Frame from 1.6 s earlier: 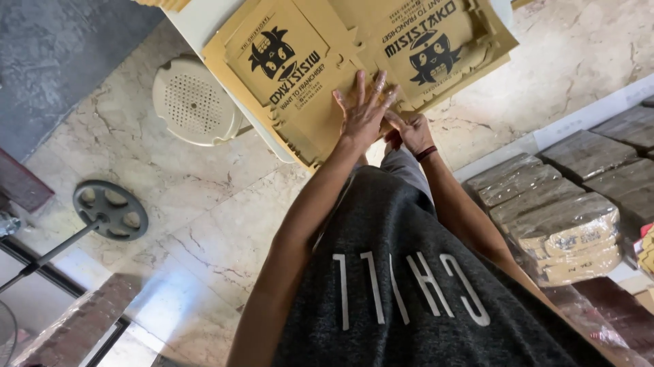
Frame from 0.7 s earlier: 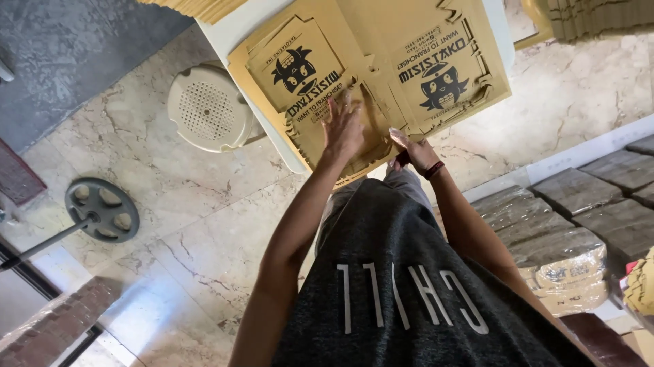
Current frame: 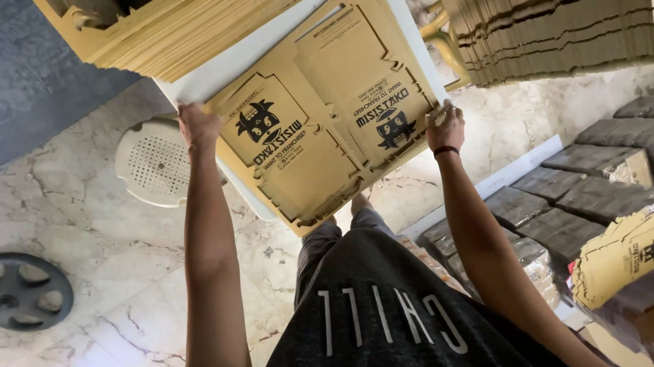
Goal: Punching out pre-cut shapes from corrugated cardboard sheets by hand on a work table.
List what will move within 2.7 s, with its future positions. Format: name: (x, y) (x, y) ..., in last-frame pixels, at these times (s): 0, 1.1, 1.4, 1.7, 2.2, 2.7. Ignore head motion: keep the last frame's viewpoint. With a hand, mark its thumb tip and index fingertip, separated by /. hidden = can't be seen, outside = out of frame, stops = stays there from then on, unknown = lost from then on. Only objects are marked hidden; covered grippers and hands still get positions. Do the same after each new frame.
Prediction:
die-cut cardboard sheet frame: (325, 114) (327, 113) (324, 110) (329, 102) (339, 97) (333, 103)
left hand: (217, 117)/(208, 106) (207, 121)/(202, 88) (281, 53)/(278, 25) (298, 41)/(299, 8) (300, 42)/(305, 23) (295, 40)/(302, 14)
right hand: (428, 116)/(445, 101) (451, 107)/(456, 99) (454, 114)/(458, 106) (451, 104)/(454, 97) (470, 108)/(475, 100) (456, 104)/(458, 96)

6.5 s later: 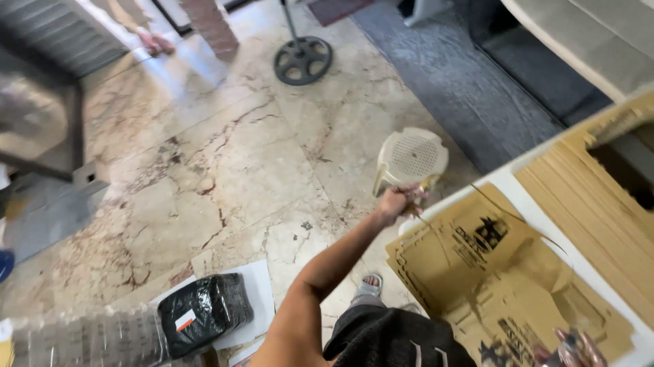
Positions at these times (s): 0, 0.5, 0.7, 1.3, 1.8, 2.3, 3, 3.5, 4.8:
die-cut cardboard sheet frame: (501, 285) (508, 274) (520, 272) (553, 266) (501, 294) (501, 280) (502, 287) stops
left hand: (420, 192)/(420, 187) (426, 184)/(431, 179) (451, 173)/(468, 157) (437, 203)/(444, 199) (405, 240)/(409, 229) (398, 241)/(396, 234) (408, 248)/(407, 237) (409, 247)/(413, 240) (410, 244)/(411, 234)

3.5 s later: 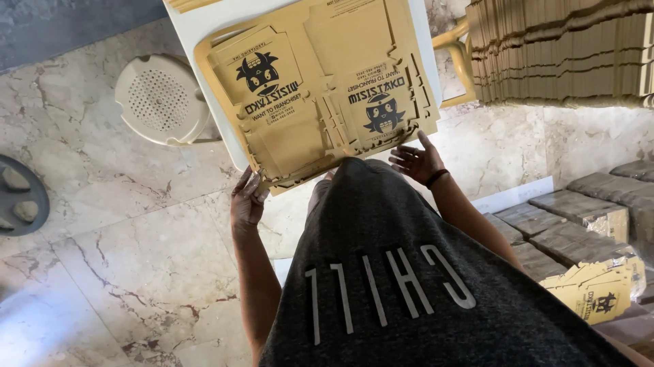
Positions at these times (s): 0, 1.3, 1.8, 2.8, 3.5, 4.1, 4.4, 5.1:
left hand: (258, 179)/(253, 168) (254, 182)/(244, 173) (255, 179)/(246, 170) (250, 182)/(239, 174) (257, 186)/(247, 176) (270, 182)/(254, 176) (265, 180)/(239, 176) (268, 173)/(261, 173)
right hand: (422, 130)/(399, 148) (422, 111)/(426, 116) (430, 124)/(412, 142) (418, 119)/(411, 130) (432, 96)/(428, 101) (425, 117)/(428, 124) (439, 111)/(455, 112) (421, 117)/(431, 117)

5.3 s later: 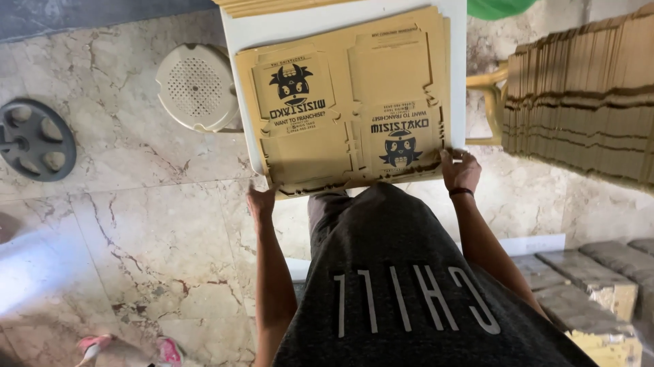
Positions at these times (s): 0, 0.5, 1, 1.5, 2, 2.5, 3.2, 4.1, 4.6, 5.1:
left hand: (280, 178)/(253, 178) (252, 68)/(243, 36) (262, 60)/(259, 58) (262, 59)/(258, 58) (260, 61)/(259, 56) (259, 59)/(258, 52) stops
right hand: (441, 153)/(451, 155) (452, 151)/(453, 153) (447, 152)/(449, 152) (446, 145)/(451, 154) (442, 151)/(451, 146) (445, 150)/(454, 143) (442, 148)/(454, 140) (435, 109)/(425, 88) (433, 109)/(427, 92) (430, 111)/(422, 97)

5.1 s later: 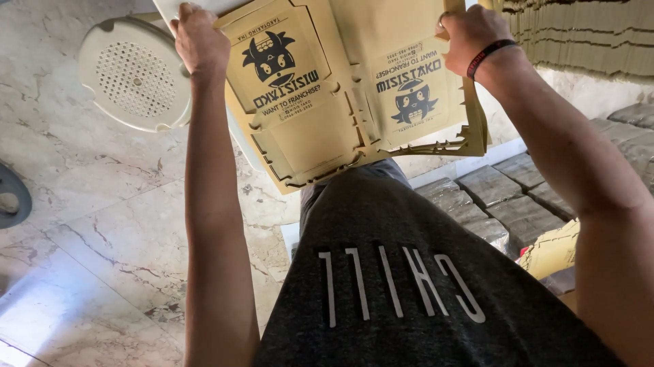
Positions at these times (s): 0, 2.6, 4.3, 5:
die-cut cardboard sheet frame: (347, 73) (359, 91) hidden (344, 64)
left hand: (215, 36)/(213, 17) (426, 142)/(432, 126) (393, 131)/(396, 112) (254, 137)/(254, 106)
right hand: (456, 54)/(442, 36) (527, 72)/(508, 45) unknown

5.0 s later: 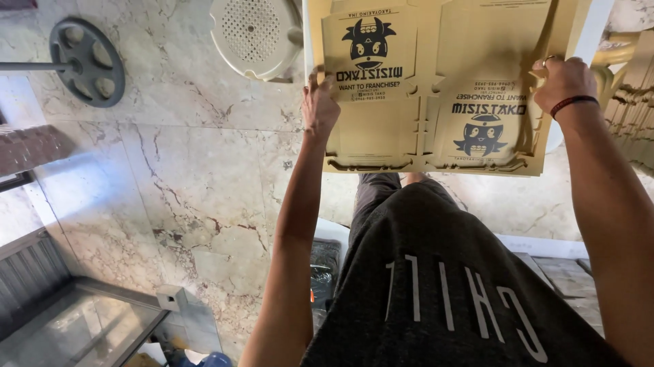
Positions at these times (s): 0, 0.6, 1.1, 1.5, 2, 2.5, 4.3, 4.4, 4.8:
die-cut cardboard sheet frame: (431, 73) (436, 82) (435, 84) (434, 87) (429, 87) (427, 93) (461, 102) (459, 93) (442, 98)
left hand: (323, 104)/(336, 78) (335, 102)/(338, 85) (319, 111)/(336, 85) (331, 107)/(337, 89) (321, 98)/(325, 88) (316, 103)/(322, 90) (303, 115)/(317, 90) (314, 109)/(326, 84) (339, 104)/(348, 90)
right hand: (549, 92)/(536, 67) (551, 93)/(539, 71) (548, 89)/(541, 72) (553, 95)/(540, 79) (549, 107)/(546, 88) (558, 103)/(548, 90) unknown

